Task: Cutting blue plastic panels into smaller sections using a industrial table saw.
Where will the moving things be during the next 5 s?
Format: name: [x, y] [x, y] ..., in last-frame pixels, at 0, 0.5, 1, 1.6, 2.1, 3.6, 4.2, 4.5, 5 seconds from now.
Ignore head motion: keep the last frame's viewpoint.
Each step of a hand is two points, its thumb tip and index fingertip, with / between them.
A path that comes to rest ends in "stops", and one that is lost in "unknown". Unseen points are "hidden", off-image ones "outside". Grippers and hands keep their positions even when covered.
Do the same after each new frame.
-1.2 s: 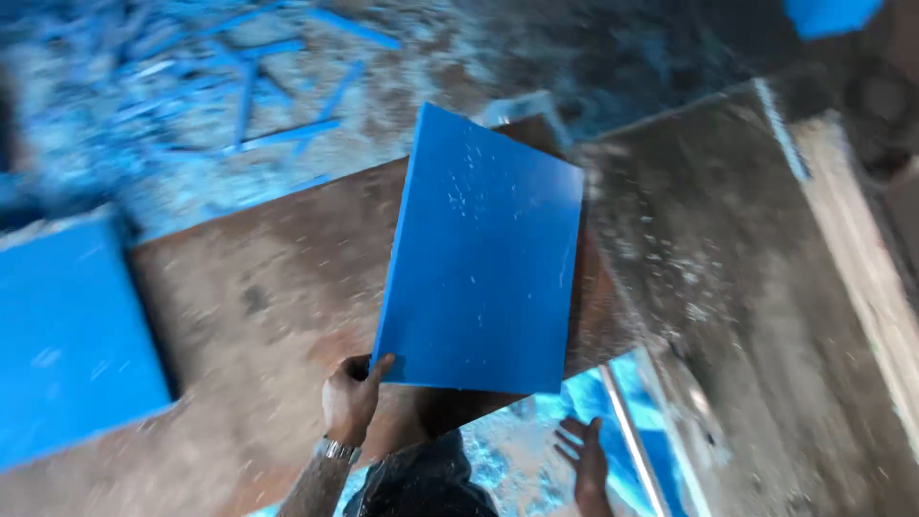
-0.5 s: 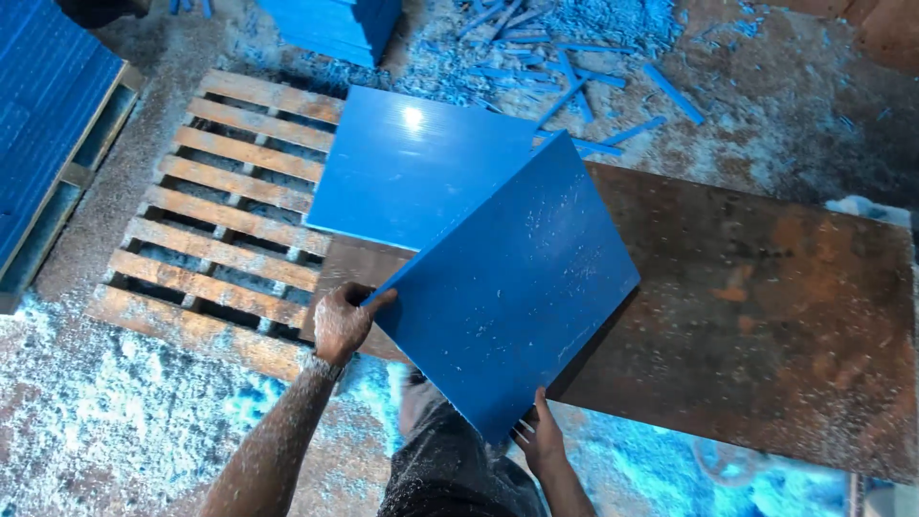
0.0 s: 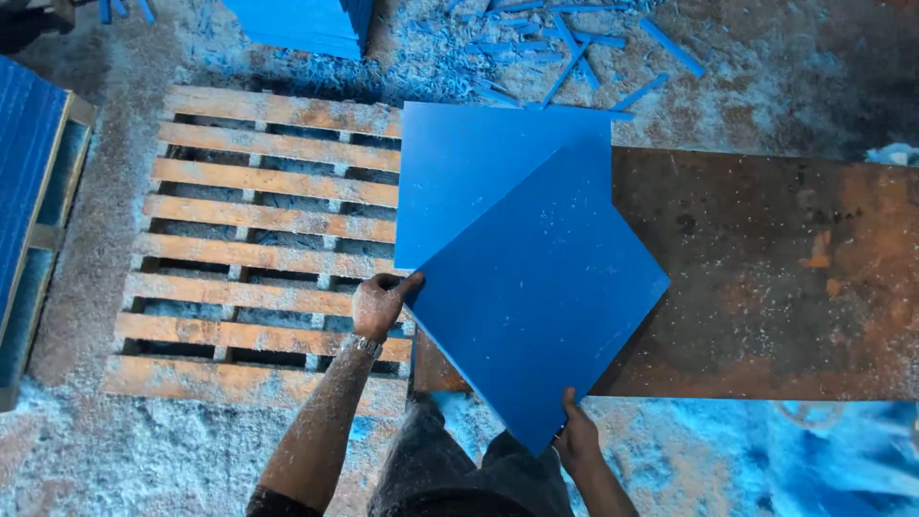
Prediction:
blue plastic panel flecked with shavings: [534, 292] [498, 262] [505, 204] [503, 201] [496, 195] [429, 160] [409, 125] [346, 34] outside
glossy blue plastic panel: [500, 187] [500, 187] [500, 187] hidden hidden [428, 169] [412, 139] hidden hidden
left hand: [418, 279]/[400, 292] [397, 239]/[370, 222] [417, 171]/[384, 151] [407, 167]/[392, 175] [410, 154]/[395, 170] [346, 100]/[347, 140] [317, 4]/[319, 46] outside outside
right hand: [571, 395]/[549, 401] [484, 356]/[467, 361] [468, 274]/[460, 302] [484, 278]/[486, 287] [586, 227]/[616, 243] [541, 169]/[543, 194] [532, 153]/[530, 183] [473, 39]/[464, 89] outside

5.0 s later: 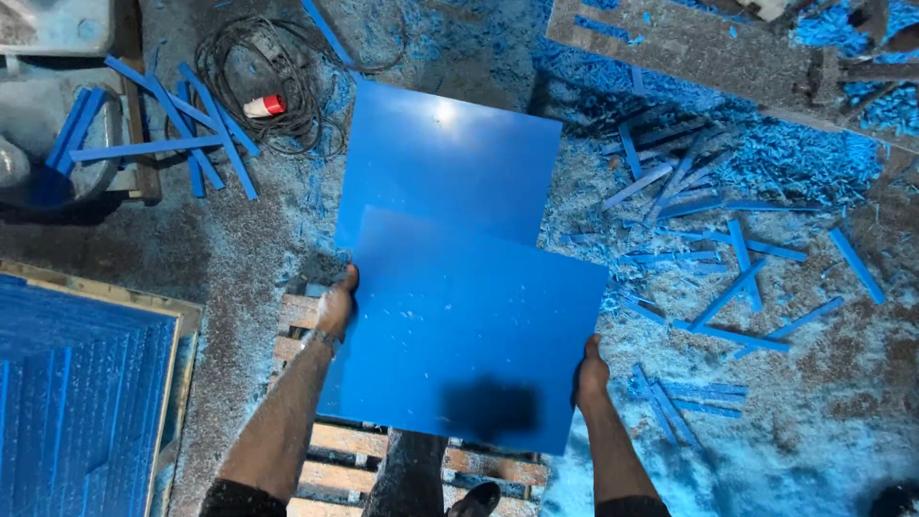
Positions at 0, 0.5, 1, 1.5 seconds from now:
blue plastic panel flecked with shavings: [467, 330] [444, 188] stops
left hand: [357, 270]/[358, 287] [325, 139]/[315, 160] [385, 366]/[379, 380] [588, 361]/[575, 367]
right hand: [594, 332]/[582, 356] [577, 205]/[570, 227] [591, 479]/[583, 503] [753, 511]/[734, 507]

